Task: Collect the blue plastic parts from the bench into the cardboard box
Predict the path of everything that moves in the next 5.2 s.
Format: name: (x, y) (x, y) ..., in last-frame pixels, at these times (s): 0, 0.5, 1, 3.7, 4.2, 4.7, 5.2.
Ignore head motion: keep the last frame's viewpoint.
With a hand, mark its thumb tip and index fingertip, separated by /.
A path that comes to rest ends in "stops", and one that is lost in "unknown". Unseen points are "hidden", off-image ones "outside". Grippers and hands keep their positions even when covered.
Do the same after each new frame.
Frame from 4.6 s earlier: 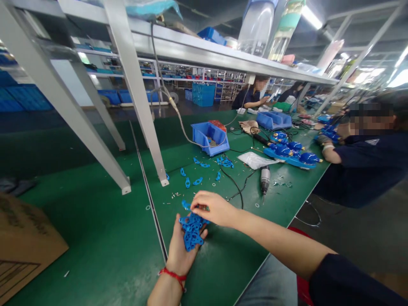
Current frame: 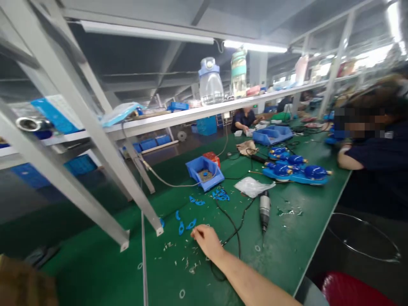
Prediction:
small bunch of blue plastic parts: (220, 195) (220, 195) (220, 195) (229, 195) (231, 194) (224, 193) (164, 206)
right hand: (194, 230)/(191, 239) (194, 232)/(190, 238) (194, 233)/(191, 240) (192, 238)/(188, 236) unknown

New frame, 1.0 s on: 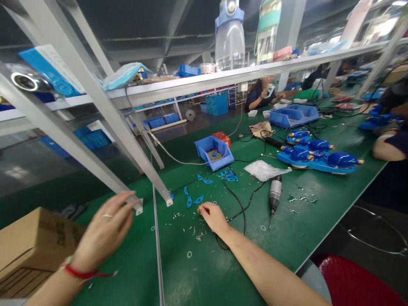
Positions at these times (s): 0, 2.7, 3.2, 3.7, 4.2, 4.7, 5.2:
small bunch of blue plastic parts: (228, 176) (239, 176) (241, 176) (234, 174) (173, 180) hidden hidden
left hand: (149, 216)/(158, 205) (239, 179)/(235, 179) (241, 176)/(237, 175) (234, 176)/(232, 174) (172, 181)/(168, 178) unknown

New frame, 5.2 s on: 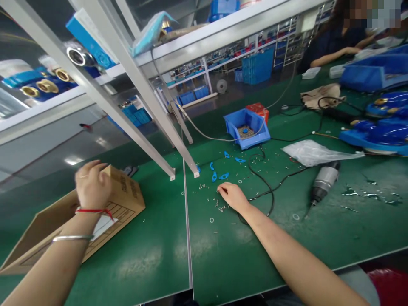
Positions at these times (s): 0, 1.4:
black power cable: (270, 190) (259, 176)
left hand: (122, 174)/(125, 165) (194, 213)/(198, 207)
right hand: (220, 188)/(219, 192) (256, 178)/(254, 173)

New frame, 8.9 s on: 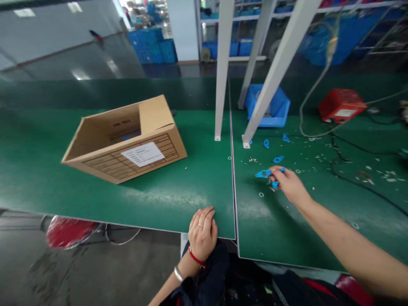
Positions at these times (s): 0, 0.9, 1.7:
a few blue plastic parts: (270, 176) (251, 213) (135, 287)
left hand: (212, 223)/(217, 213) (248, 162)/(250, 160) (133, 263)/(141, 261)
right hand: (275, 170)/(272, 177) (252, 210)/(249, 212) (125, 296)/(115, 279)

